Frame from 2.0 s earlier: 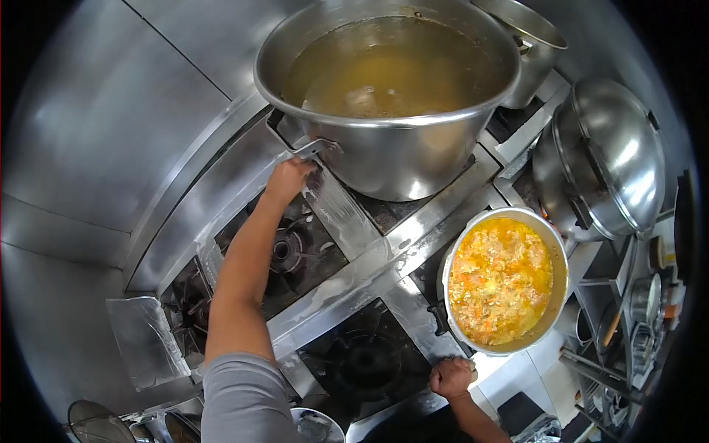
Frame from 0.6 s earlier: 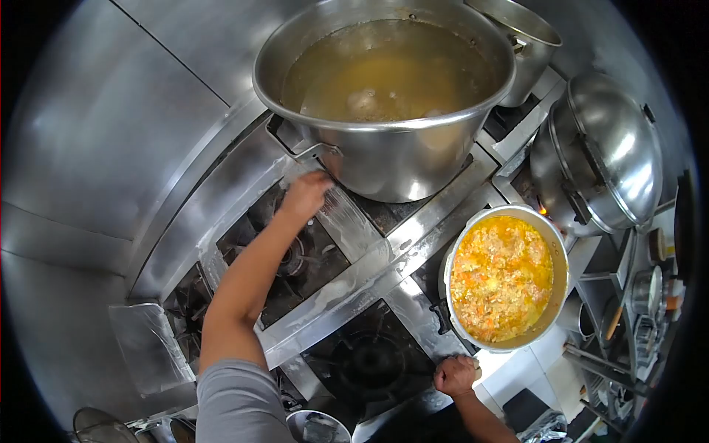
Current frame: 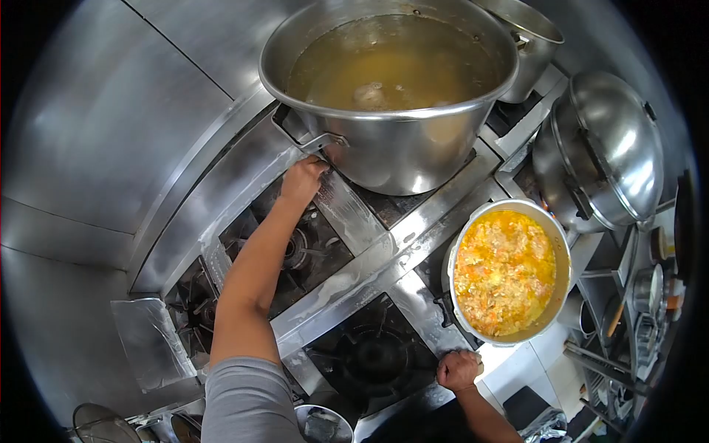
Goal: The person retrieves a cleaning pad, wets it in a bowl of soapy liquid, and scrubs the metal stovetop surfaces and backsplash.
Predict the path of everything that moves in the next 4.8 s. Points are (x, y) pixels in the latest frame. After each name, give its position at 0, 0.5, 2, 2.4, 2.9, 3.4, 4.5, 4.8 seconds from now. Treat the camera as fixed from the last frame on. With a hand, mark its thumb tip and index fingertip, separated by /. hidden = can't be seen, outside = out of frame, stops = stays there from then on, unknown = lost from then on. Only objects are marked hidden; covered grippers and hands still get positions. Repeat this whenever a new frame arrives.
worn dark abrasive sheet: (322, 168) (361, 216) (309, 159) (311, 170) (314, 185) (299, 177) (360, 262) (288, 402)
left hand: (315, 178)/(326, 168) (358, 222)/(363, 220) (309, 165)/(314, 159) (306, 156)/(303, 156) (320, 189)/(318, 190) (312, 185)/(313, 187) (370, 278)/(372, 273) (290, 422)/(293, 409)

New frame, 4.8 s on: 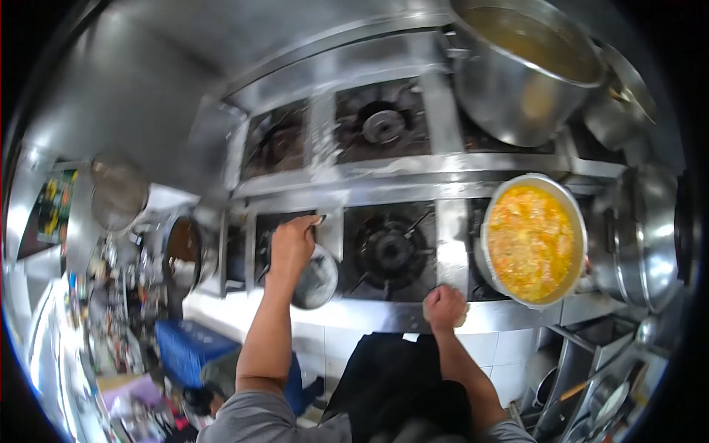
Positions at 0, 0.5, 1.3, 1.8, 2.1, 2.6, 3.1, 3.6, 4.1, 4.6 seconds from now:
worn dark abrasive sheet: (312, 220) (314, 264) (311, 270) (328, 282) (330, 281) (304, 286) hidden hidden hidden hidden
small metal bowl: (312, 277) (312, 277) (312, 277) (308, 276) (309, 276) (305, 278) (343, 340) hidden hidden hidden
left hand: (307, 229)/(318, 220) (324, 289)/(315, 265) (296, 279)/(301, 252) (306, 285)/(306, 260) (305, 290)/(312, 264) (301, 271)/(305, 251) (350, 343)/(348, 311) (396, 365)/(401, 361) (401, 373)/(404, 369) (399, 371)/(401, 367)
right hand: (438, 291)/(438, 295) (436, 290)/(437, 294) (309, 279)/(317, 276) (324, 285)/(329, 283) (326, 285)/(328, 283) (324, 311)/(335, 304) (384, 420)/(383, 420) (363, 439)/(357, 442) outside (357, 441)/outside

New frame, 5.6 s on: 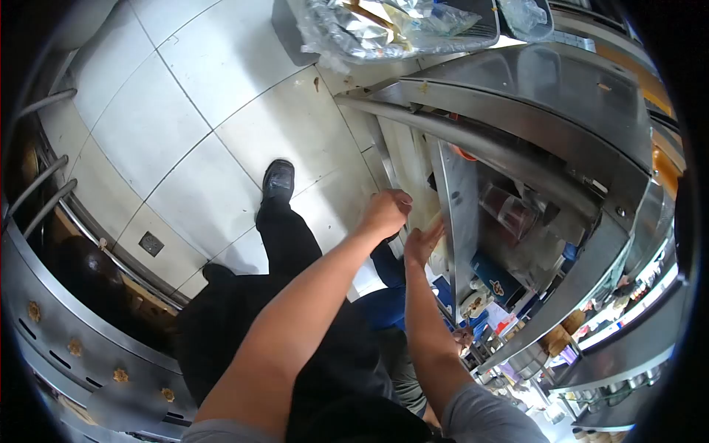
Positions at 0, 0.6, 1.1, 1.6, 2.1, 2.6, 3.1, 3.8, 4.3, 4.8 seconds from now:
dark gray abrasive sheet: hidden hidden (421, 176) (421, 170) (417, 178) (387, 229) outside hidden outside outside
left hand: (408, 206)/(407, 202) (428, 181)/(425, 181) (409, 191)/(402, 193) (402, 192)/(403, 185) (406, 182)/(410, 183) (363, 203)/(368, 195) outside unknown
right hand: (419, 231)/(439, 216) (413, 210)/(441, 204) (416, 220)/(427, 214) (413, 177)/(437, 172) (426, 192)/(428, 183) (406, 246)/(393, 246) outside unknown

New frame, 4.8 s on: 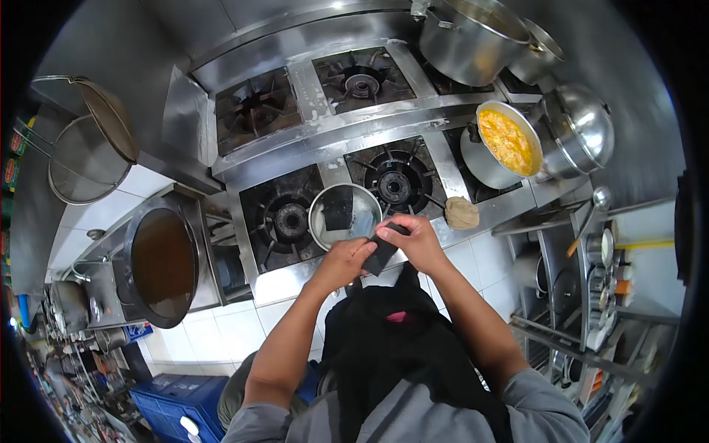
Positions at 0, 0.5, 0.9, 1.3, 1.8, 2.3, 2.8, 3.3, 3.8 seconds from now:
dark gray abrasive sheet: (384, 248) (418, 184) (417, 179) (403, 179) (352, 218) (342, 221) (350, 214) (346, 216) (343, 199)
left hand: (375, 246)/(368, 256) (355, 204)/(345, 200) (350, 218)/(341, 204) (363, 228)/(347, 213) (339, 215)/(342, 211) (356, 230)/(343, 216) (363, 218)/(353, 208) (361, 225)/(356, 214) (339, 208)/(336, 197)
right hand: (381, 234)/(379, 231) (421, 170)/(418, 172) (422, 171)/(417, 172) (410, 179)/(403, 176) (363, 224)/(347, 203) (359, 226)/(343, 211) (347, 204)/(346, 211) (423, 199)/(419, 195) (458, 202)/(458, 202)

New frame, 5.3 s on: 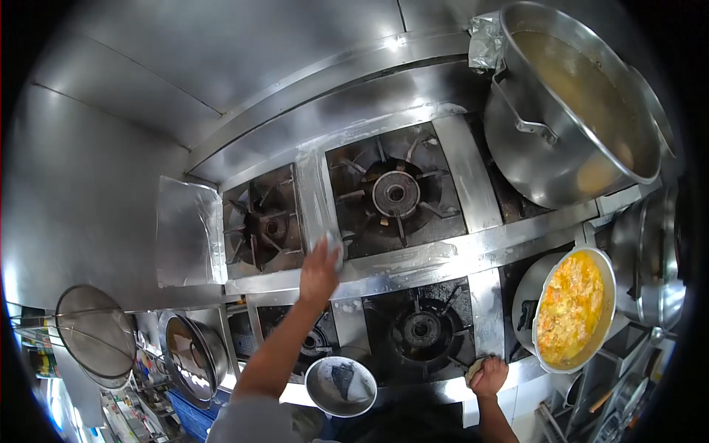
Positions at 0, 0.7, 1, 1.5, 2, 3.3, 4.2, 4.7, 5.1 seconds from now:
dark gray abrasive sheet: (332, 248) (320, 205) (321, 238) (322, 205) (322, 208) (398, 120) (469, 153) (455, 131) (475, 174)
left hand: (329, 264)/(338, 245) (316, 226)/(328, 209) (316, 249)/(330, 230) (314, 221)/(328, 206) (316, 230)/(333, 211) (388, 136)/(405, 129) (469, 168)/(476, 160) (462, 153)/(465, 146) (478, 200)/(484, 192)

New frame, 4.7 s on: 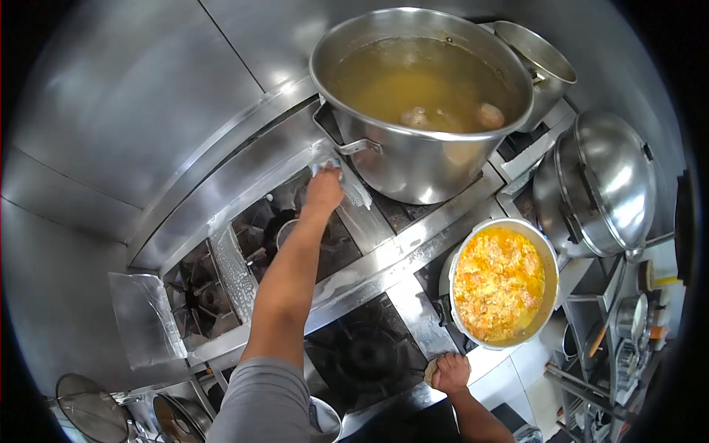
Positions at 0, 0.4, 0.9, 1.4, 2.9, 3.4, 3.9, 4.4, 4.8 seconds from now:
dark gray abrasive sheet: (326, 168) (352, 201) (359, 294) (370, 285) (377, 244) (333, 270) (326, 278) (300, 299) (257, 328)
left hand: (337, 185)/(339, 178) (362, 222)/(367, 213) (338, 292)/(349, 269) (358, 285)/(361, 261) (374, 256)/(377, 242) (341, 293)/(346, 274) (332, 294)/(331, 274) (311, 313)/(309, 294) (269, 349)/(266, 327)

